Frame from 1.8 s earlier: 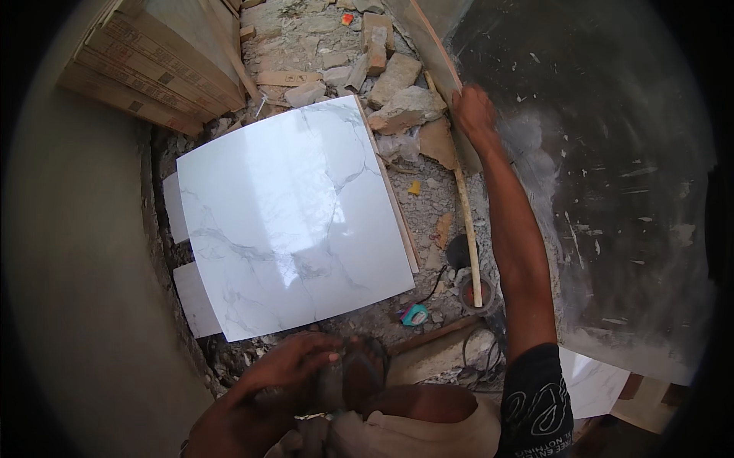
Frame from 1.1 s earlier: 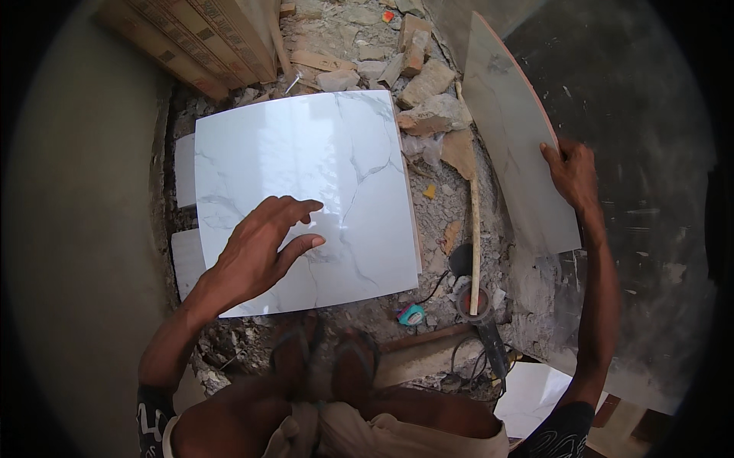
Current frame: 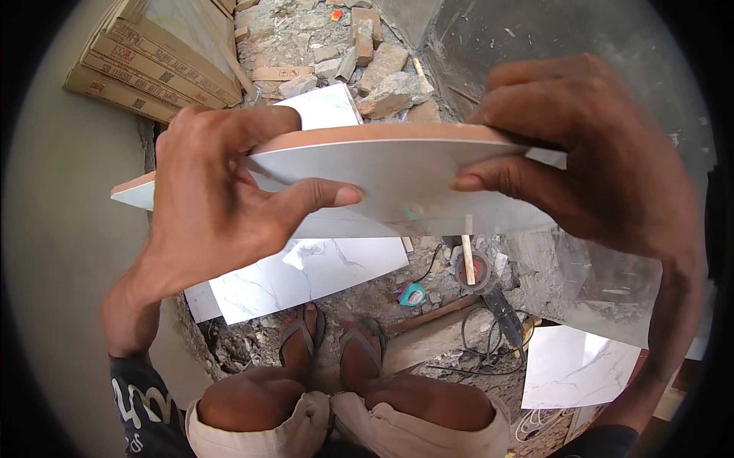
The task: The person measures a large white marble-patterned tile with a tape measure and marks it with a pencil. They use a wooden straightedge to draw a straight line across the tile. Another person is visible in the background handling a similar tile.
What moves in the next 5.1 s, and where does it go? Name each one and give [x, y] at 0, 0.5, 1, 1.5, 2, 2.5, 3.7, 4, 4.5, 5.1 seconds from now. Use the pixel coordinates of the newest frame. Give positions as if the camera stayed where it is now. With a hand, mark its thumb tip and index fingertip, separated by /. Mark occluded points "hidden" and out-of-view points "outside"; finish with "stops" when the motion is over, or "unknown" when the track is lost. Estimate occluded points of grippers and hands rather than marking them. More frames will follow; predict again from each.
cut marble-patterned tile with terracotta back: [384, 177] [267, 114] [290, 182] [298, 200] [308, 202] [312, 206] [427, 133] [460, 123] [513, 148] [504, 142]
thin dark marking tool: hidden [354, 208] hidden hidden hidden [383, 241] hidden hidden [518, 223] hidden
left hand: [332, 195]/[295, 158] [179, 103]/[170, 111] [212, 171]/[214, 181] [241, 197]/[242, 207] [247, 198]/[247, 208] [242, 203]/[228, 217] [375, 61]/[366, 70] [424, 59]/[418, 56] [481, 116]/[476, 102] [468, 95]/[476, 87]
right hand: [495, 166]/[501, 135] [340, 232]/[336, 212] [352, 237]/[355, 257] [362, 242]/[367, 259] [364, 241]/[369, 256] [365, 242]/[369, 249] [448, 174]/[438, 189] [471, 168]/[462, 180] [513, 209]/[519, 206] [524, 205]/[530, 208]

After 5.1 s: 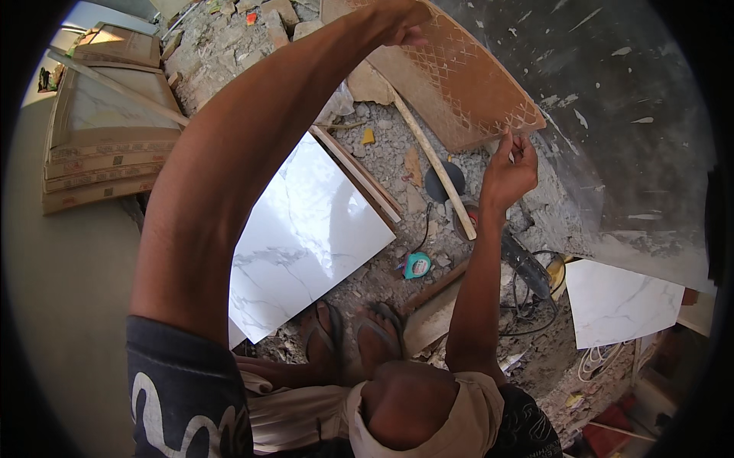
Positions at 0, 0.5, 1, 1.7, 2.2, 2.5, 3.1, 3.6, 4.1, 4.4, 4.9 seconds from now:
cut marble-patterned tile with terracotta back: [442, 71] [455, 105] stops
long narrow straightedge strip: [350, 164] [350, 164] [308, 138] [286, 160] [285, 153] [305, 163] [324, 173] [320, 169] [322, 167] [322, 168] [320, 174]
left hand: [405, 36]/[411, 23] [376, 26]/[374, 34] [246, 144]/[249, 143] [297, 162]/[285, 160] [304, 162]/[286, 159] [297, 165]/[259, 142] [309, 189]/[269, 141] [310, 189]/[283, 141] [311, 189]/[282, 141] [310, 187]/[283, 142] [327, 216]/[329, 192]
right hand: [510, 133]/[519, 134] [379, 197]/[386, 189] [392, 185]/[396, 177] [347, 239]/[348, 222] [345, 236]/[350, 217] [374, 257]/[390, 244] [375, 257]/[377, 261] stops

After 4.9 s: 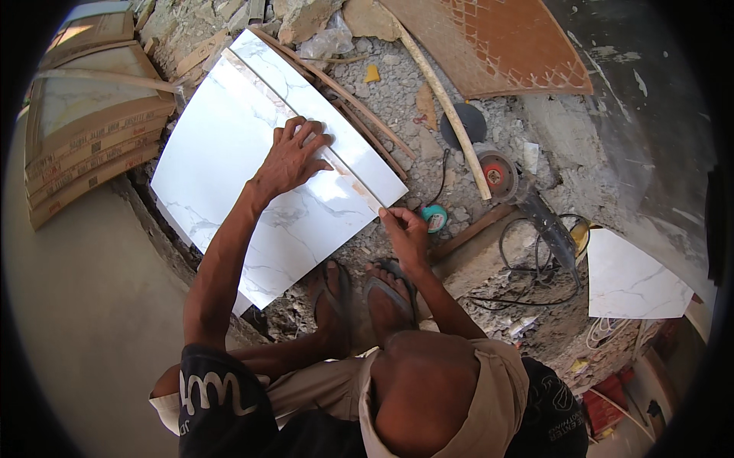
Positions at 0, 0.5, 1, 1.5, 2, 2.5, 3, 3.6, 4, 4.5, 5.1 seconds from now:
long narrow straightedge strip: [304, 129] [203, 64] [288, 143] [314, 146] [306, 134] [306, 128] stops
left hand: [327, 168]/[328, 140] outside [226, 93]/[240, 90] [291, 108]/[273, 108] [281, 95]/[260, 94] [281, 89]/[260, 87] [284, 85]/[259, 85] [313, 137]/[263, 84] [315, 137]/[264, 84] [320, 138]/[267, 84] [319, 141]/[286, 93]
right hand: [383, 210]/[383, 216] [407, 187]/[398, 188] [390, 225]/[384, 223] [395, 240]/[395, 235] [387, 221]/[390, 218] [386, 215]/[389, 214] stops

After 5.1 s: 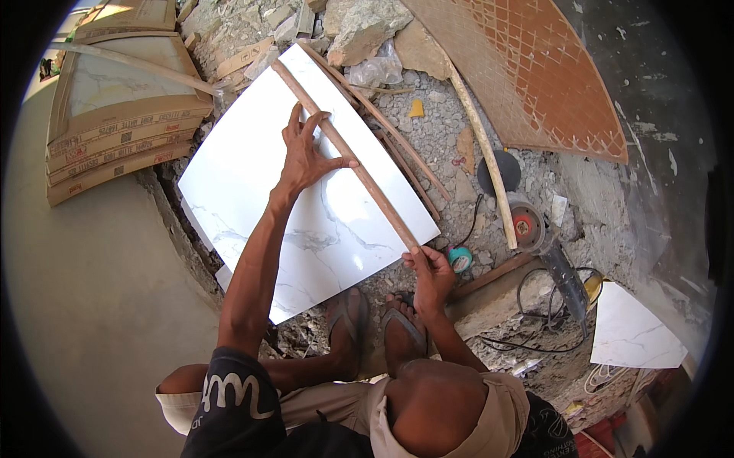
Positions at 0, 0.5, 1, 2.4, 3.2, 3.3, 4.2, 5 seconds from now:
left hand: [358, 170]/[328, 116] [358, 170]/[328, 115] [357, 171]/[308, 110] [362, 191]/[314, 113] stops
right hand: [417, 250]/[418, 249] [417, 250]/[418, 249] [416, 250]/[418, 248] [417, 252]/[418, 248] [432, 256]/[430, 251] stops

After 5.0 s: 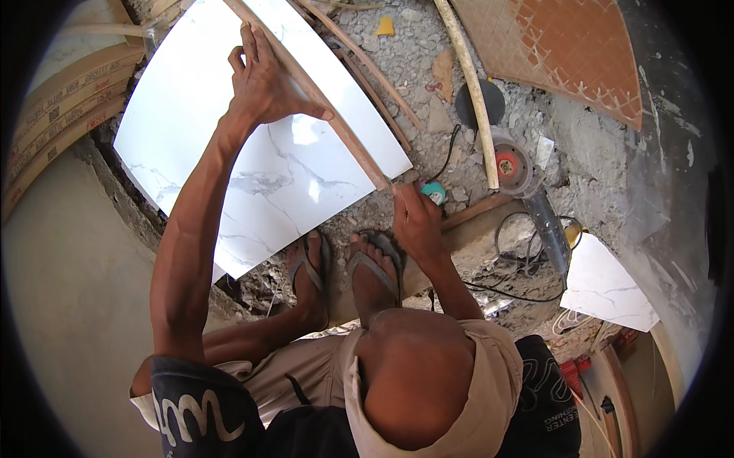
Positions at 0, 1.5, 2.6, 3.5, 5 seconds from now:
long narrow straightedge strip: [312, 88] [305, 86] [300, 76] [285, 61] [286, 68]
left hand: [321, 119]/[258, 33] [321, 120]/[259, 36] [320, 120]/[257, 34] [322, 129]/[277, 37] [326, 125]/[291, 34]
right hand: [398, 192]/[398, 190] [375, 165]/[379, 167] [325, 94]/[323, 88] [279, 44]/[290, 48] [258, 28]/[272, 26]

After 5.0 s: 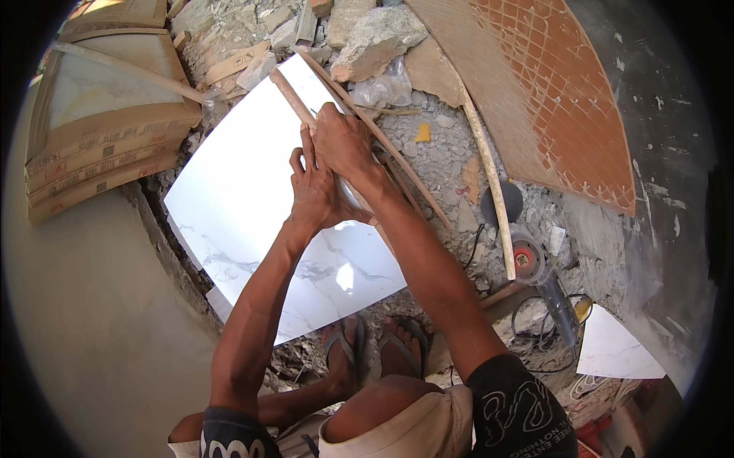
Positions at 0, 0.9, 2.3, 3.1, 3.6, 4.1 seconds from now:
left hand: [371, 220]/[344, 134] [366, 221]/[339, 130] [375, 222]/[321, 132] [369, 224]/[326, 130] [372, 222]/[326, 140] [371, 225]/[320, 139]
right hand: [315, 123]/[327, 122] [319, 122]/[329, 125] [332, 119]/[336, 120] [319, 124]/[328, 122] [307, 101]/[314, 99] [311, 105]/[317, 104]

